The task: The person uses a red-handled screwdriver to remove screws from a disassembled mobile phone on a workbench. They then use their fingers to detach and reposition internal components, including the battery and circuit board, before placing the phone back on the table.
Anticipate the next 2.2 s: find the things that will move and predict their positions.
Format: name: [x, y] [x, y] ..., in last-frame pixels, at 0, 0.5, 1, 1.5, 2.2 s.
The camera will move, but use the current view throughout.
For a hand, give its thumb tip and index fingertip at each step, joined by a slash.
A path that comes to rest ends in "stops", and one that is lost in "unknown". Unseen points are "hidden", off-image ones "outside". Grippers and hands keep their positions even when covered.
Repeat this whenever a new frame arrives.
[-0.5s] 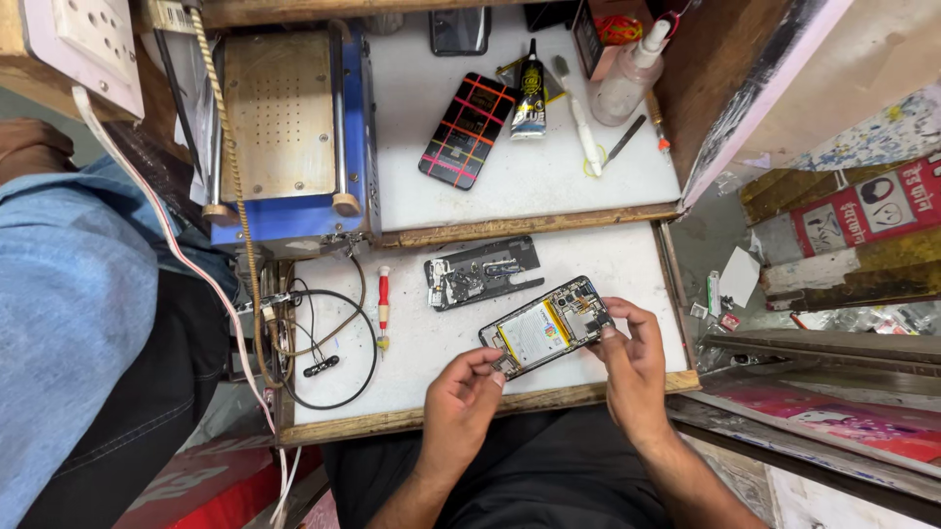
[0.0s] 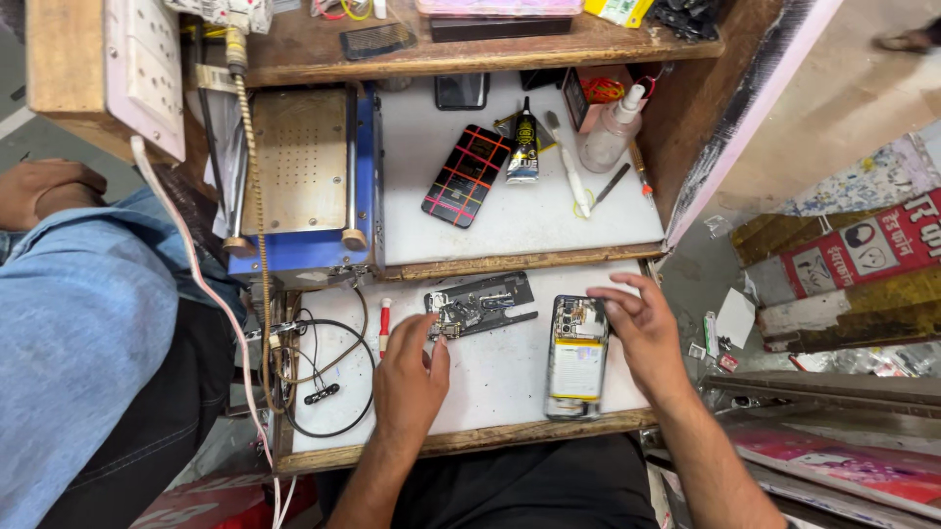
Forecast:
opened smartphone with exposed battery: [576, 357] [520, 376] stops
left hand: [444, 346]/[435, 320] [420, 373]/[419, 360] [444, 388]/[442, 375] [476, 399]/[469, 385] [475, 401]/[475, 383]
right hand: [606, 305]/[609, 278] [476, 340]/[462, 330] [506, 358]/[482, 348] [556, 346]/[538, 347] [558, 347]/[542, 348]

